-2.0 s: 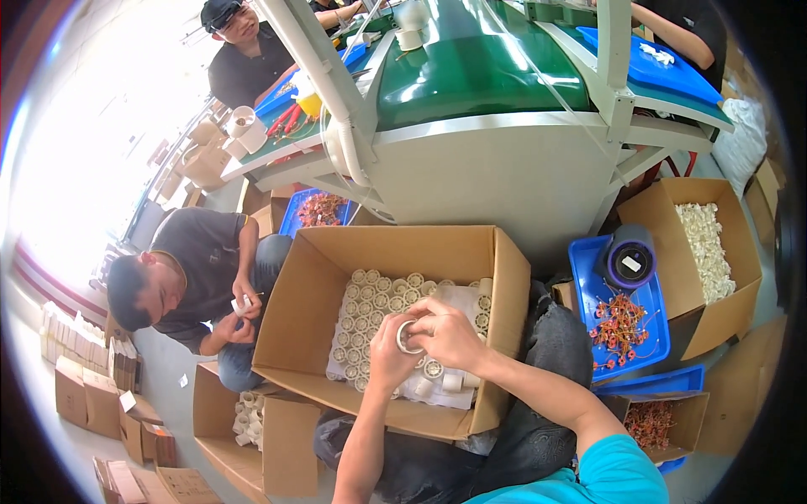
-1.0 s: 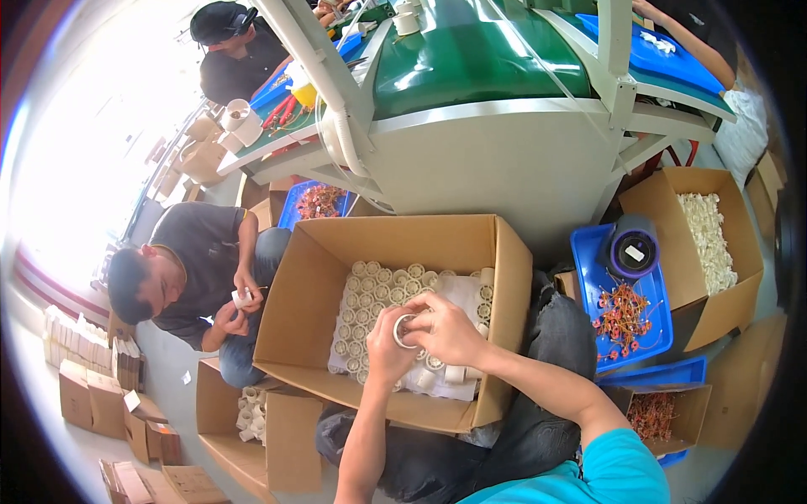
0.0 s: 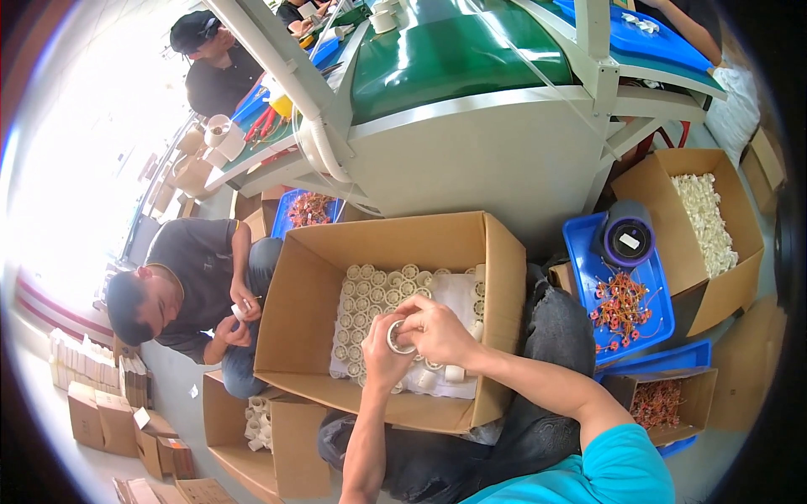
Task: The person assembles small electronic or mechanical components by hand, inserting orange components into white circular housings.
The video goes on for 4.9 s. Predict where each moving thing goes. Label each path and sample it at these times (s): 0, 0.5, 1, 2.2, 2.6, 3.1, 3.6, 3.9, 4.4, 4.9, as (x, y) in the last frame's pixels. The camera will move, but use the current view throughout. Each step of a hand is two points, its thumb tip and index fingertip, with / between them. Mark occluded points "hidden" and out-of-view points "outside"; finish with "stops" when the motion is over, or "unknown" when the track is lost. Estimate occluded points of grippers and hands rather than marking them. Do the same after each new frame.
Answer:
white circular housing: (401, 336) (382, 275) (368, 52) (362, 41) stops
white circular housing: hidden hidden hidden hidden hidden (422, 292) (436, 303) (438, 304) (438, 317) (528, 417)
orange component with wire leads: hidden hidden hidden hidden hidden hidden hidden (639, 282) (650, 275) (596, 325)
left hand: (416, 334)/(403, 316) (405, 278)/(380, 251) (393, 57)/(352, 35) (485, 320)/(475, 317) (490, 329)/(471, 331) (407, 285)/(424, 281) (430, 304)/(433, 291) (450, 311)/(438, 291) (454, 319)/(447, 299) (546, 432)/(536, 403)
right hand: (404, 339)/(397, 332) (436, 274)/(427, 260) (432, 282)/(425, 260) (468, 246)/(467, 222) (466, 247)/(465, 223) (591, 272)/(589, 259) (607, 298)/(609, 280) (633, 290)/(635, 280) (662, 282)/(661, 268) (590, 332)/(589, 314)

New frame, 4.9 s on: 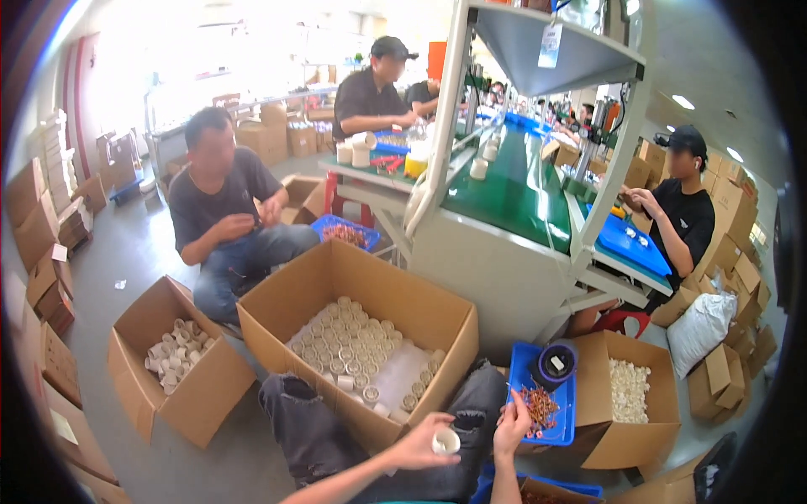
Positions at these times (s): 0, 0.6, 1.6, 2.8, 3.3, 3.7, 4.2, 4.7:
white circular housing: (445, 442) (433, 451) (416, 445) (396, 346) (388, 325) (387, 325) (392, 336) (398, 344)
orange component with wire leads: (514, 401) hidden (448, 435) hidden (434, 316) (418, 323) (402, 331) hidden
left hand: (456, 458)/(455, 435) (446, 460)/(440, 451) (423, 466)/(433, 442) (393, 366)/(395, 346) (399, 339)/(389, 314) (393, 339)/(391, 312) (398, 348)/(397, 324) (404, 354)/(405, 334)
right hand: (509, 404)/(512, 392) (464, 415)/(472, 397) (438, 443)/(439, 398) (419, 332)/(417, 323) (433, 323)/(434, 312) (418, 330)/(419, 317) (407, 340)/(406, 329) (401, 346)/(398, 341)

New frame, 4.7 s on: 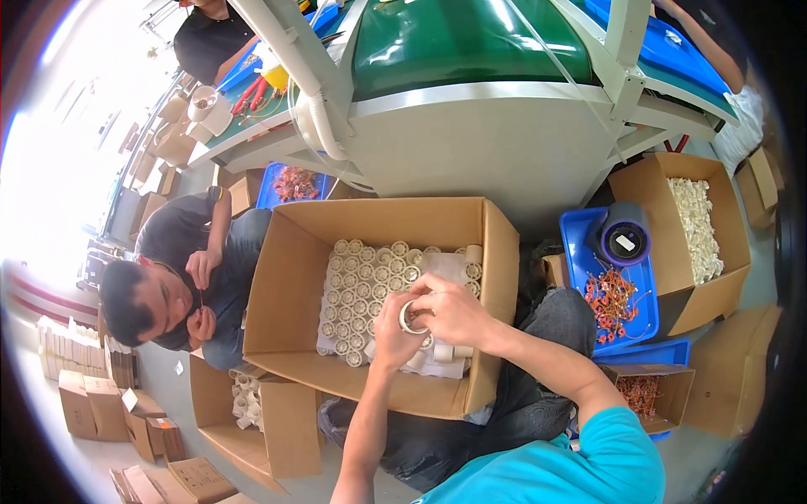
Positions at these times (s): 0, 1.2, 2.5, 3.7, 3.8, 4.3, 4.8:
white circular housing: (414, 318) (408, 293) hidden (385, 11) stops
white circular housing: hidden hidden hidden (415, 298) (415, 299) (414, 321) (386, 329)
orange component with wire leads: hidden hidden hidden (629, 288) (641, 266) (423, 294) (428, 285)
left hand: (428, 317)/(416, 298) (426, 301)/(408, 274) (432, 367)/(439, 342) (428, 307)/(426, 286) (429, 313)/(424, 288) (436, 344)/(428, 310) (414, 347)/(400, 317)
right hand: (418, 322)/(411, 315) (426, 295)/(418, 278) (626, 320)/(628, 311) (635, 290)/(638, 282) (640, 277)/(642, 270) (426, 293)/(424, 291) (433, 300)/(424, 287)

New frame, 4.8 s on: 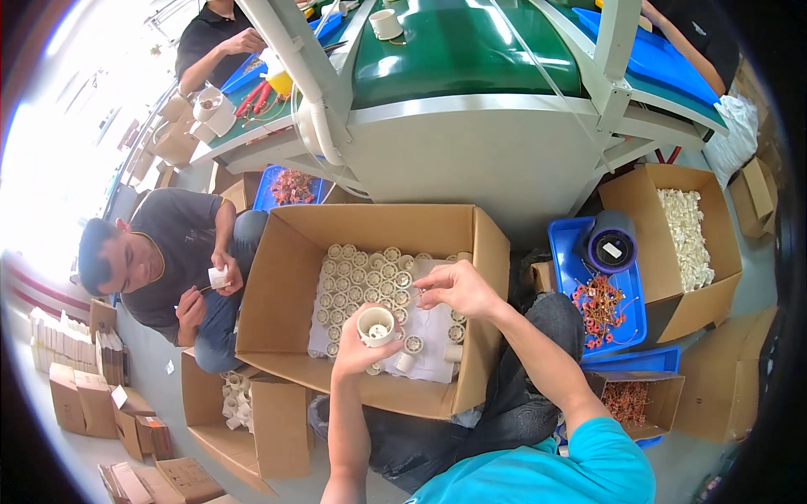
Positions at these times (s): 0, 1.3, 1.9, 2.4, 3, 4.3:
white circular housing: (376, 328) (397, 317) (401, 320) (402, 319) (402, 318) (377, 46)
orange component with wire leads: (417, 286) (402, 311) hidden hidden hidden hidden
left hand: (402, 346)/(390, 317) (408, 317)/(393, 299) (413, 319)/(401, 300) (411, 316)/(400, 302) (411, 317)/(401, 302) (395, 57)/(362, 28)
right hand: (421, 301)/(413, 288) (410, 319)/(408, 310) (405, 324)/(400, 318) (403, 324)/(397, 316) (402, 323)/(397, 317) (429, 265)/(429, 247)

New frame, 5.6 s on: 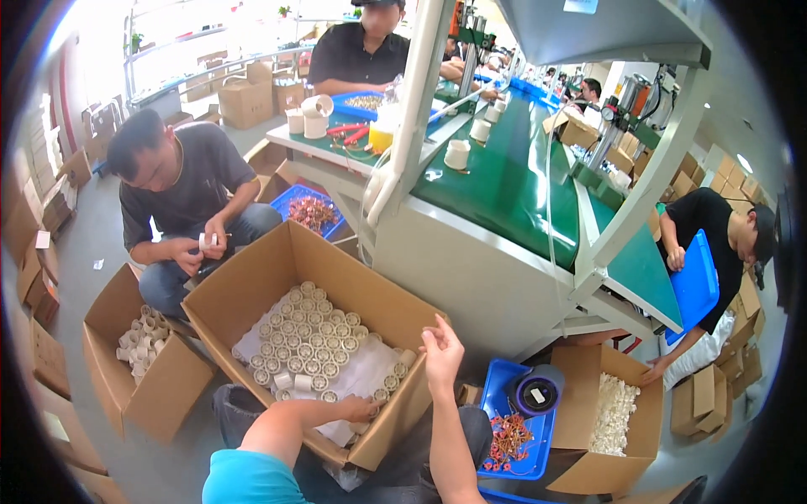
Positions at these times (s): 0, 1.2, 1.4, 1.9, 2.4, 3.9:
white circular housing: hidden (359, 363) (361, 365) (366, 355) (328, 344) (354, 352)
orange component with wire leads: hidden hidden (548, 419) (434, 366) (376, 340) (357, 347)
left hand: (373, 419)/(385, 402) (358, 365)/(366, 359) (365, 369)/(372, 357) (377, 377)/(391, 341) (335, 370)/(341, 349) (357, 362)/(364, 337)
right hand: (431, 333)/(441, 316) (505, 420)/(507, 418) (540, 421)/(546, 416) (449, 366)/(447, 356) (375, 348)/(372, 337) (359, 358)/(359, 348)

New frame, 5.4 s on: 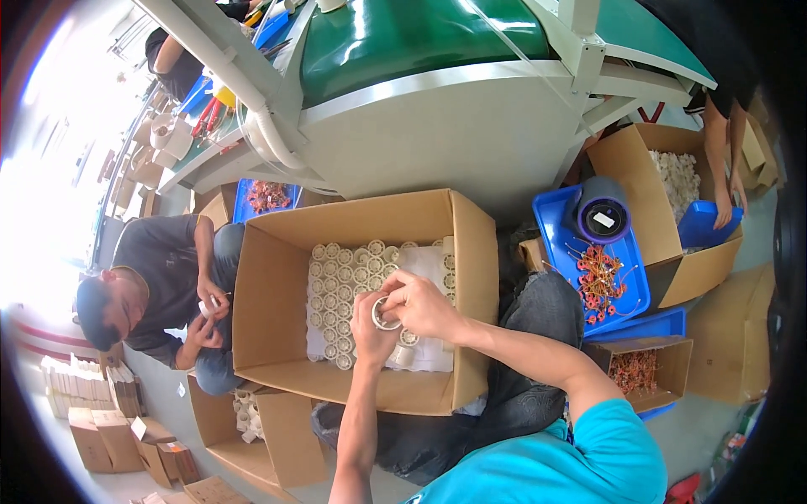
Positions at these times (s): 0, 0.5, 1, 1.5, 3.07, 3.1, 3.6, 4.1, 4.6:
white circular housing: (386, 314) (390, 316) (388, 301) (333, 35) (329, 18) stops
white circular housing: hidden hidden hidden hidden (389, 280) (386, 284) (396, 312) (391, 313) (385, 334)
orange component with wire leads: hidden hidden (389, 302) (333, 37) hidden hidden hidden hidden hidden
orange component with wire leads: hidden hidden hidden hidden hidden hidden (592, 252) (644, 268) (411, 285)
left hand: (400, 311)/(385, 295) (402, 313)/(388, 295) (403, 300)/(379, 279) (366, 45)/(331, 17) (390, 289)/(390, 273) (382, 292)/(386, 277) (408, 321)/(404, 294) (409, 322)/(402, 295) (410, 357)/(402, 309)
right hand: (389, 315)/(381, 310) (393, 315)/(384, 313) (395, 302)/(382, 292) (423, 246)/(418, 227) (498, 225)/(495, 204) (525, 227)/(523, 209) (579, 265)/(584, 265) (649, 265)/(653, 254) (424, 285)/(412, 274)

